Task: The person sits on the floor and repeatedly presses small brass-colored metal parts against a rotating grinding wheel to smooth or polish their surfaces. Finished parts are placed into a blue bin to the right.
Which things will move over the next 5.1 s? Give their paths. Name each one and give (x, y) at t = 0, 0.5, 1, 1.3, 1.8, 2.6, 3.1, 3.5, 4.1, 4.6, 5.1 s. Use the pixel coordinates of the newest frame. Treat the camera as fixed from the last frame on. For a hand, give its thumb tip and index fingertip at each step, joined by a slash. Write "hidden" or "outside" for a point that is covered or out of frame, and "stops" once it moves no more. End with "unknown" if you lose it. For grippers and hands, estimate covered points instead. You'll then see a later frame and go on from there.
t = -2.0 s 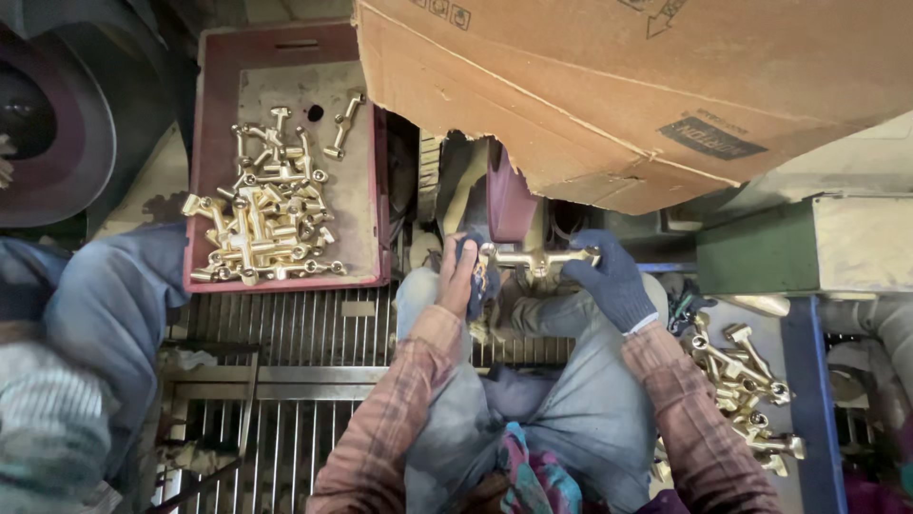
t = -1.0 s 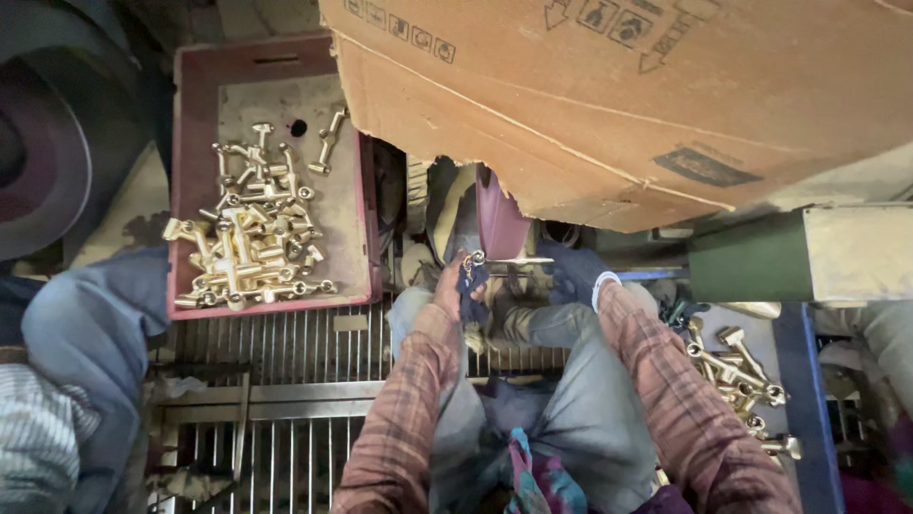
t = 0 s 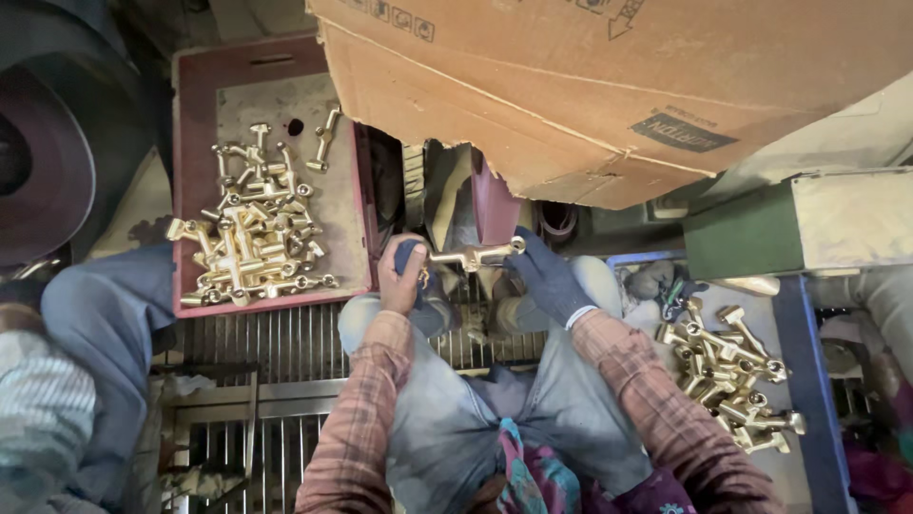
brass T-shaped fitting: (471, 257) (465, 254) (466, 251) (466, 250) (463, 249) (473, 256) (466, 246) (471, 246) (506, 337) (514, 323) (519, 253)
dark blue cloth pad: (411, 266) (410, 268) (418, 276) (417, 281) (413, 279) (410, 265) (417, 274) (416, 275) (403, 361) (447, 308) (466, 272)
left hand: (421, 249)/(420, 244) (415, 238)/(419, 239) (421, 251)/(420, 243) (417, 248)/(419, 246) (415, 243)/(417, 253) (418, 248)/(420, 244) (420, 241)/(424, 240) (423, 242)/(428, 250) (417, 362)/(388, 347) (452, 277)/(459, 271) (458, 237)/(465, 241)
right hand: (514, 257)/(514, 234) (512, 252)/(505, 236) (515, 240)/(506, 236) (518, 234)/(509, 241) (513, 235)/(505, 249) (529, 257)/(519, 234) (512, 228)/(506, 243) (519, 224)/(514, 257) (507, 374)/(499, 343) (541, 341)/(543, 311) (549, 259)/(554, 240)

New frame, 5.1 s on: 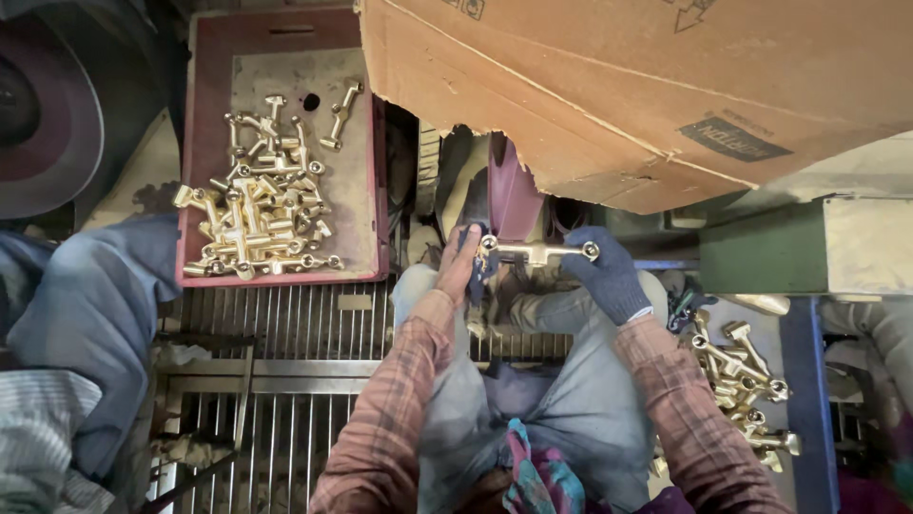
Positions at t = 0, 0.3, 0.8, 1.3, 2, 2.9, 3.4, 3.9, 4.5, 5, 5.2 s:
brass T-shaped fitting: (536, 251) (537, 249) (533, 243) (533, 241) (546, 256) (531, 250) (495, 268) (482, 245) (482, 237) (488, 257) (486, 244)
dark blue cloth pad: (479, 266) (486, 270) (488, 277) (494, 280) (488, 270) (479, 280) (432, 270) (425, 250) (431, 264) (424, 261) (424, 249)
left hand: (475, 229)/(481, 233) (476, 227)/(481, 229) (476, 227)/(482, 237) (482, 233)/(490, 243) (473, 233)/(482, 235) (482, 234)/(487, 249) (447, 261)/(443, 247) (438, 226)/(437, 221) (437, 219)/(438, 232) (441, 251)/(438, 239) (441, 237)/(439, 227)
right hand: (568, 260)/(575, 241) (564, 247)/(570, 231) (559, 235)/(562, 242) (562, 224)/(563, 241) (579, 264)/(593, 241) (565, 244)/(566, 261) (548, 273)/(547, 239) (532, 245)/(528, 231) (536, 233)/(524, 237) (548, 261)/(535, 243) (542, 247)/(532, 229)

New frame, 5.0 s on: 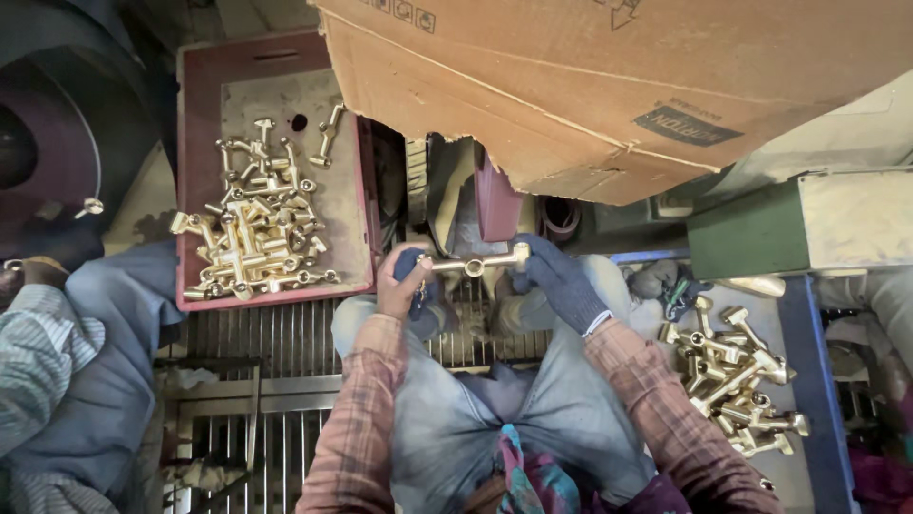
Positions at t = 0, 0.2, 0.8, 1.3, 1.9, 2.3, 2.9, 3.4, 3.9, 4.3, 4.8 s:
brass T-shaped fitting: (474, 264) (471, 252) (471, 254) (514, 263) (519, 248) (516, 248) (527, 257) (516, 241) (520, 248) (506, 277) (468, 245)
dark blue cloth pad: (412, 273) (411, 261) (417, 275) (458, 284) (479, 276) (479, 280) (474, 284) (475, 270) (472, 272) (443, 293) (410, 255)
left hand: (428, 262)/(424, 250) (427, 248)/(425, 238) (427, 251)/(431, 250) (451, 246)/(458, 250) (462, 233)/(468, 244) (466, 238)/(472, 247) (461, 251)/(467, 258) (461, 228)/(466, 231) (466, 237)/(479, 248) (454, 283)/(444, 266) (428, 241)/(422, 238)
right hand: (532, 264)/(518, 247) (525, 251)/(515, 233) (519, 232)/(518, 268) (555, 259)/(551, 253) (551, 240)/(551, 234) (548, 234)/(548, 244) (562, 257)/(566, 241) (546, 235)/(549, 229) (542, 225)/(548, 247) (561, 277)/(546, 263) (515, 244)/(510, 229)

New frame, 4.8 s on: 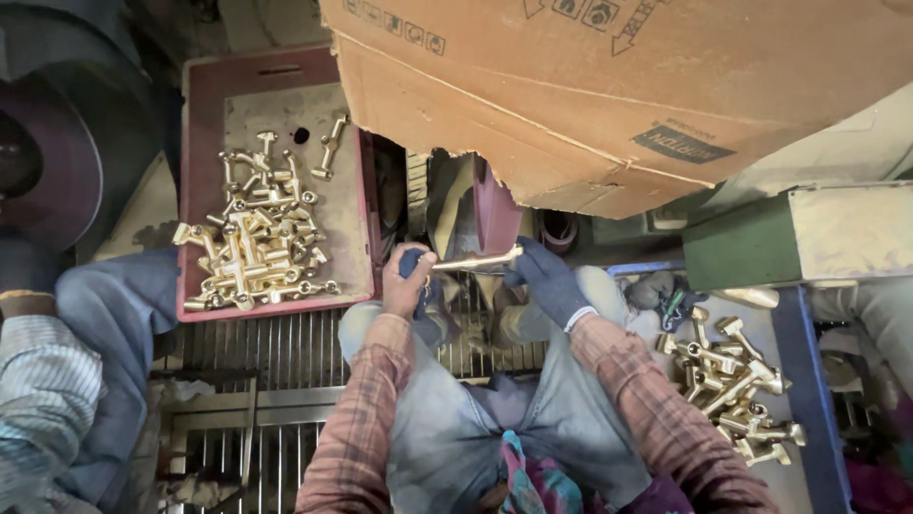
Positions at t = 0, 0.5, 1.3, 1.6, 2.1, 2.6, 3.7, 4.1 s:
brass T-shaped fitting: (472, 261) (471, 260) (471, 264) (468, 263) (366, 252) hidden hidden hidden
brass T-shaped fitting: hidden hidden hidden hidden hidden (739, 419) (791, 386) (544, 305)
dark blue cloth pad: (415, 271) (425, 286) (413, 275) (419, 284) (328, 229) (401, 334) (446, 322) (486, 316)
left hand: (433, 257)/(427, 254) (430, 254)/(432, 254) (434, 262)/(428, 251) (430, 256)/(430, 255) (352, 229)/(335, 213) (415, 341)/(384, 315) (462, 318)/(451, 303) (472, 277)/(486, 279)
right hand: (520, 260)/(514, 245) (522, 253)/(513, 261) (524, 263)/(514, 246) (518, 248)/(512, 268) (528, 302)/(517, 313) (732, 393)/(724, 395) (842, 424)/(848, 399) (586, 310)/(585, 294)

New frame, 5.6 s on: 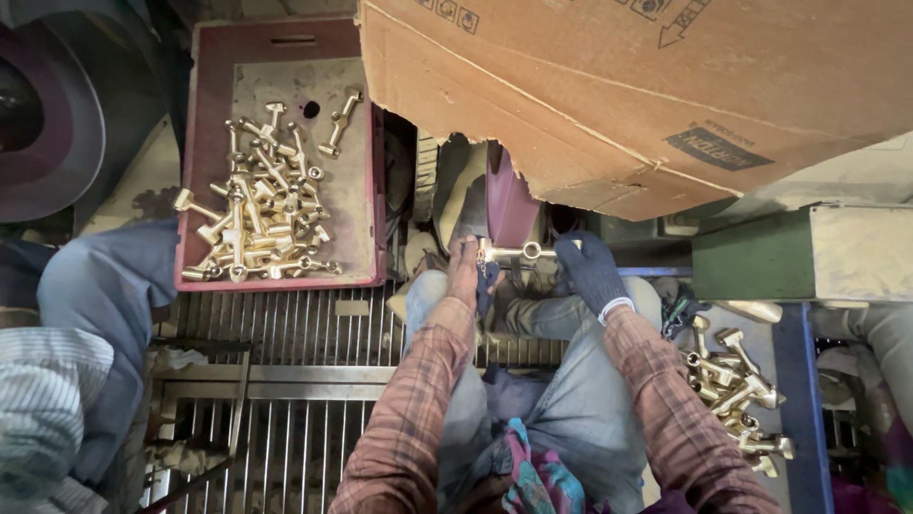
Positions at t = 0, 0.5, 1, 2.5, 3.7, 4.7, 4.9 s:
brass T-shaped fitting: (529, 251) (528, 249) (531, 253) (528, 254) (476, 254) (477, 247) (475, 246)
dark blue cloth pad: (484, 280) (488, 281) (488, 286) (481, 285) (416, 260) (425, 272) (427, 274)
left hand: (471, 236)/(474, 240) (477, 243)/(479, 244) (482, 248)/(494, 258) (478, 243)/(489, 257) (427, 232)/(430, 234) stops
right hand: (560, 245)/(560, 249) (561, 234)/(558, 252) (559, 234)/(557, 255) (558, 237)/(555, 256) (520, 260)/(523, 239) (532, 240)/(522, 238) (533, 240)/(522, 245)

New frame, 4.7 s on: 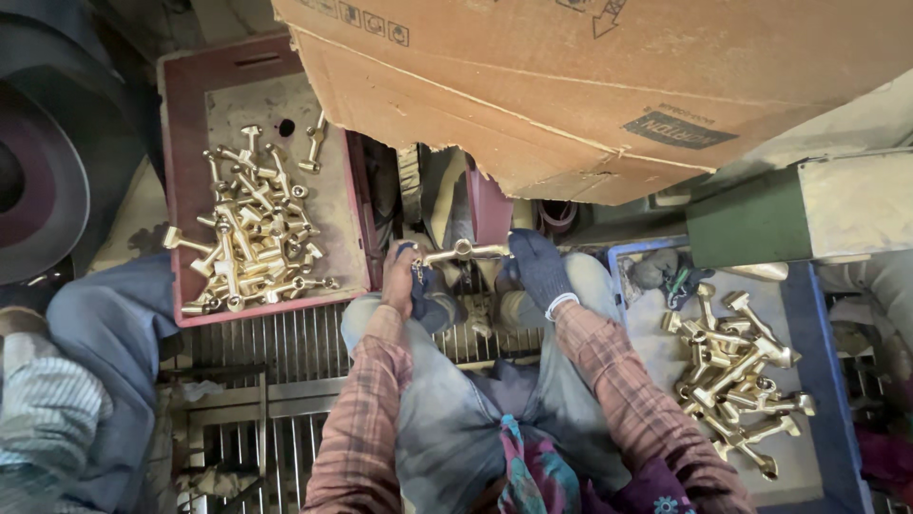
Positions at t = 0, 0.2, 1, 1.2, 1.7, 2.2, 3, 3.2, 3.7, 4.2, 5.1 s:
brass T-shaped fitting: (462, 251) (461, 251) (465, 280) (469, 285) (462, 254) (461, 247) (510, 285) (510, 268) (517, 249) stops
dark blue cloth pad: (415, 283) (418, 284) (407, 297) (405, 302) (406, 265) (415, 280) (443, 293) (457, 290) (474, 279) (475, 280) (482, 285)
left hand: (415, 253)/(417, 247) (414, 248)/(418, 248) (412, 276)/(411, 269) (422, 293)/(414, 275) (416, 239)/(418, 238) (421, 247)/(424, 241) (432, 263)/(441, 262) (447, 255)/(458, 256) (455, 241)/(465, 238) (458, 241)/(466, 243) (470, 248)/(483, 257)
right hand: (513, 238)/(505, 238) (516, 238)/(507, 244) (525, 282)/(513, 265) (529, 283)/(520, 259) (514, 248)/(505, 234) (511, 229)/(509, 250) (546, 271)/(546, 270) (544, 268)/(543, 259) (545, 246)/(548, 232) (542, 237)/(540, 237) (538, 232)/(541, 241)

